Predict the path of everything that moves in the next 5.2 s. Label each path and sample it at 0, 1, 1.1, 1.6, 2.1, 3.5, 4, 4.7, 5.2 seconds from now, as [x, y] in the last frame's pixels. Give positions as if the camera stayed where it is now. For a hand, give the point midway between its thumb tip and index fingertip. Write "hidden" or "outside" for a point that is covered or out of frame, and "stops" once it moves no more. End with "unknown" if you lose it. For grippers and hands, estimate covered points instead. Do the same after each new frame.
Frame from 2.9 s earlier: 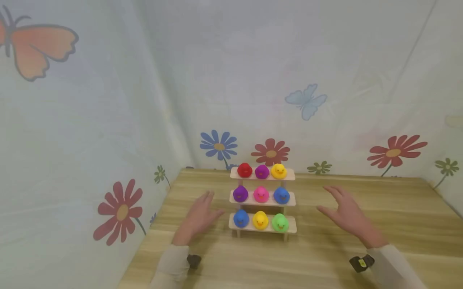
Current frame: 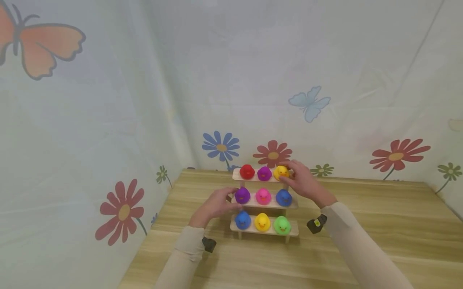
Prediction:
yellow rubber duck: [281, 173] [293, 172] [296, 172] [307, 173] [317, 181] [317, 201] [312, 203] [309, 203] [307, 205]
right hand: [272, 170] [286, 171] [288, 171] [299, 172] [308, 180] [308, 199] [304, 200] [301, 201] [300, 203]

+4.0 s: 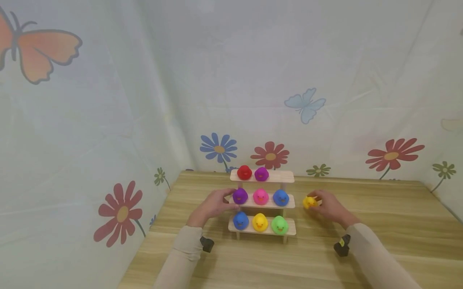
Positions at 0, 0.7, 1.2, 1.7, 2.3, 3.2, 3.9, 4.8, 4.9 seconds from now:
right hand: [302, 201] [298, 201] [297, 203] [297, 203] [299, 200] [282, 199] [273, 197] stops

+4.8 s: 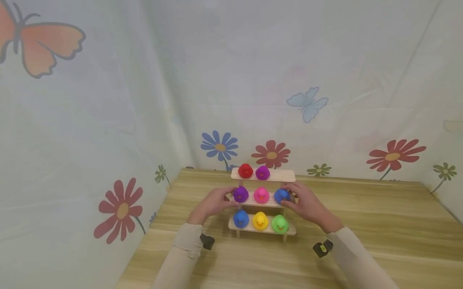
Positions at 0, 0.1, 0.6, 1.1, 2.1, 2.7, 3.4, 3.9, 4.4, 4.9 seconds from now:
blue rubber duck: [282, 196] [282, 196] [287, 196] [305, 196] [321, 199] [325, 202] stops
right hand: [274, 195] [274, 195] [279, 196] [297, 195] [313, 197] [318, 199] stops

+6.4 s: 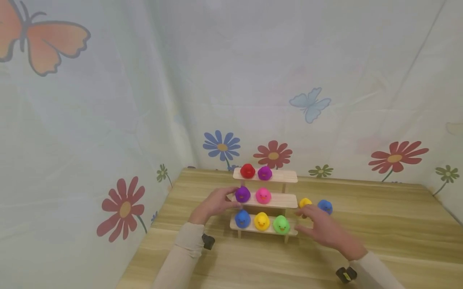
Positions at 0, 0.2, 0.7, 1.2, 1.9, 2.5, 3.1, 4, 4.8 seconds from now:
green rubber duck: [281, 225] [281, 225] [281, 225] [281, 225] [283, 224] [297, 220] [322, 212] [343, 208] [350, 211]
right hand: [288, 219] [283, 219] [277, 222] [274, 223] [276, 223] [290, 218] [315, 210] [336, 205] [341, 208]

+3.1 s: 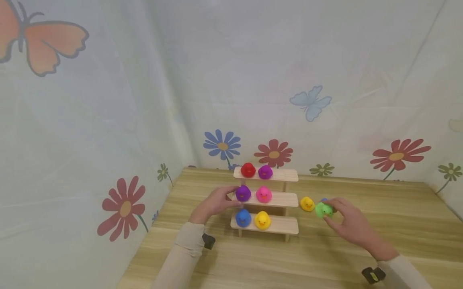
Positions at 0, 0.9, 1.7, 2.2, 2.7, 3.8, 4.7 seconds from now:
green rubber duck: [323, 210] [344, 206] [351, 209] [349, 209] [347, 209] stops
right hand: [316, 209] [337, 204] [342, 207] [341, 207] [340, 207] [338, 204] [336, 201]

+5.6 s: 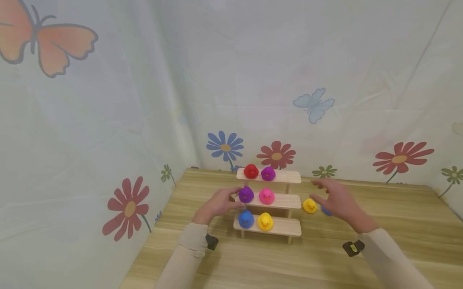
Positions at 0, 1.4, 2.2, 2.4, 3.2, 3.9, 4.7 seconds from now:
purple rubber duck: [268, 173] [268, 173] [268, 173] [268, 173] [271, 173] [296, 179] [322, 191]
right hand: [304, 188] [268, 177] [260, 174] [260, 174] [263, 175] [287, 178] [314, 190]

